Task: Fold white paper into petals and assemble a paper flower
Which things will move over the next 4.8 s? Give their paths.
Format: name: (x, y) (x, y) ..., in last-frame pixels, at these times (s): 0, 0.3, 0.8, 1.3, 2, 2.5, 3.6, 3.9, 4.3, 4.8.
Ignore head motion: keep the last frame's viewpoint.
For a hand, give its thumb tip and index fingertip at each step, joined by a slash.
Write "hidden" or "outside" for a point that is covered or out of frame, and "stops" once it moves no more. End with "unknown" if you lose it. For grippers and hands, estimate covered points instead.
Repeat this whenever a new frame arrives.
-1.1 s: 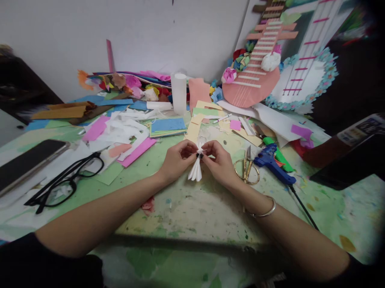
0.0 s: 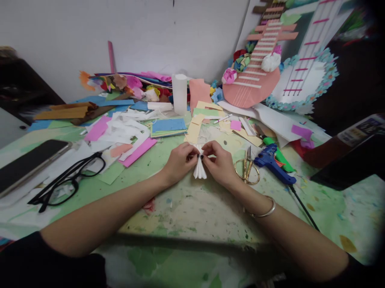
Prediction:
left hand: (196, 156)/(200, 156) (200, 155)/(199, 157) (199, 155)/(200, 155) (196, 155)/(199, 157) (199, 154)/(197, 159) (199, 154)/(198, 158) (199, 155)/(199, 159) (199, 154)/(199, 157) (199, 149)/(196, 152) (194, 146)/(191, 148)
right hand: (205, 157)/(203, 152) (205, 156)/(202, 156) (204, 154)/(201, 158) (205, 155)/(204, 158) (199, 158)/(199, 153) (201, 157)/(200, 156) (199, 157)/(206, 162) (199, 156)/(204, 159) (204, 151)/(208, 154) (205, 154)/(211, 155)

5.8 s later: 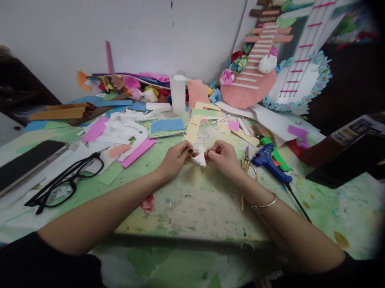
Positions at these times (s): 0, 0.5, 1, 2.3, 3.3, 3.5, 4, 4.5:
white paper flower: (200, 155) (205, 165) (208, 170) (205, 167) stops
gold-handled scissors: (246, 163) (245, 165) (240, 154) (221, 170) (222, 168) stops
left hand: (193, 150)/(192, 154) (196, 158)/(194, 161) (206, 160)/(207, 156) (202, 152)/(204, 154) (196, 162)/(196, 160) (197, 159)/(194, 160) (196, 158)/(198, 160) (198, 158)/(201, 159)
right hand: (206, 152)/(212, 152) (247, 168)/(250, 171) (242, 164)/(242, 150) (219, 174)/(225, 175) unknown

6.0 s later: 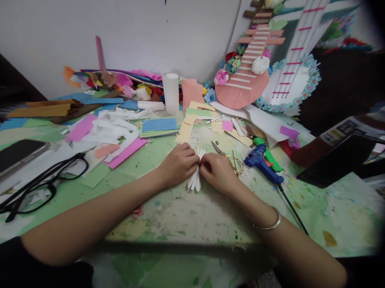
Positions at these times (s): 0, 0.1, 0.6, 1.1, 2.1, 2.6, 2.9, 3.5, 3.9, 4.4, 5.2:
white paper flower: (197, 170) (196, 171) (198, 170) (199, 170) (197, 164) (196, 164) (193, 162) stops
left hand: (199, 163)/(196, 165) (199, 164)/(197, 166) (197, 164)/(196, 169) (195, 167)/(198, 160) (194, 165)/(194, 162) (194, 164)/(195, 154) (192, 166)/(197, 147) (191, 163)/(192, 155) (188, 161)/(189, 159) (190, 160)/(191, 161) (191, 160)/(192, 160)
right hand: (203, 165)/(204, 170) (203, 166)/(204, 171) (203, 165)/(201, 171) (206, 165)/(204, 164) (202, 169)/(198, 160) (202, 167)/(196, 160) (196, 165)/(193, 153) (196, 160)/(194, 157) (196, 161)/(193, 163) (196, 161)/(193, 161) (198, 162)/(194, 160)

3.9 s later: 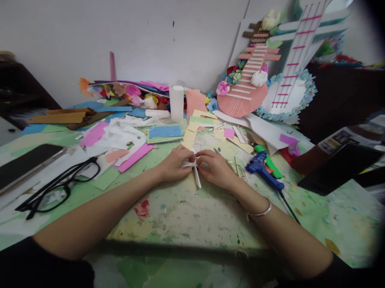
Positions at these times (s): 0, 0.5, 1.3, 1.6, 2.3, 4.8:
white paper flower: (196, 166) (195, 166) (197, 165) (198, 166) (195, 168) (190, 159)
left hand: (192, 166)/(193, 165) (194, 165)/(195, 166) (195, 166)/(196, 166) (195, 165)/(197, 166) (191, 164)/(193, 169) (183, 156)/(192, 150)

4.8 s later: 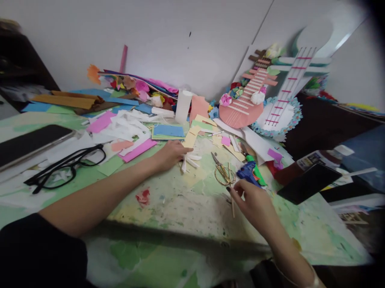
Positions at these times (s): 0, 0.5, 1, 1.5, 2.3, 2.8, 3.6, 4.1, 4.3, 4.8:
white paper flower: (189, 159) (188, 159) (186, 160) (190, 164) (195, 163) (196, 160) (197, 169) (191, 153) (187, 146) (185, 146)
thin wooden stick: hidden (234, 193) (217, 164) (203, 164) stops
left hand: (183, 156)/(192, 152) (189, 161)/(182, 155) (184, 160)/(180, 157) (189, 162)/(190, 162) (193, 163)/(193, 163) (194, 161)/(194, 161) (195, 155)/(195, 160) (193, 157)/(191, 147) (192, 149)/(183, 141) (192, 151)/(185, 133)

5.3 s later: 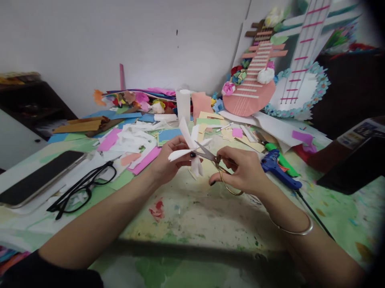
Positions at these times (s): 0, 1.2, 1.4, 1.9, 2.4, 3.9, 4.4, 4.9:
white paper flower: (191, 151) (197, 158) (196, 157) (196, 156) (194, 154) (194, 150) (196, 145) (199, 152)
gold-handled scissors: (217, 164) (215, 166) (215, 165) (215, 165) (219, 163) (230, 150) (233, 150) (237, 153)
left hand: (197, 155)/(191, 146) (199, 163)/(195, 157) (199, 163)/(195, 156) (200, 162)/(194, 157) (200, 159)/(193, 157) (197, 152)/(193, 149) (195, 153)/(198, 146) (204, 167)/(205, 150)
right hand: (208, 178)/(219, 162) (206, 183)/(210, 160) (207, 184)/(211, 160) (207, 185)/(212, 161) (209, 178)/(215, 162) (218, 155)/(226, 152) (237, 154)/(232, 152) (204, 169)/(205, 167)

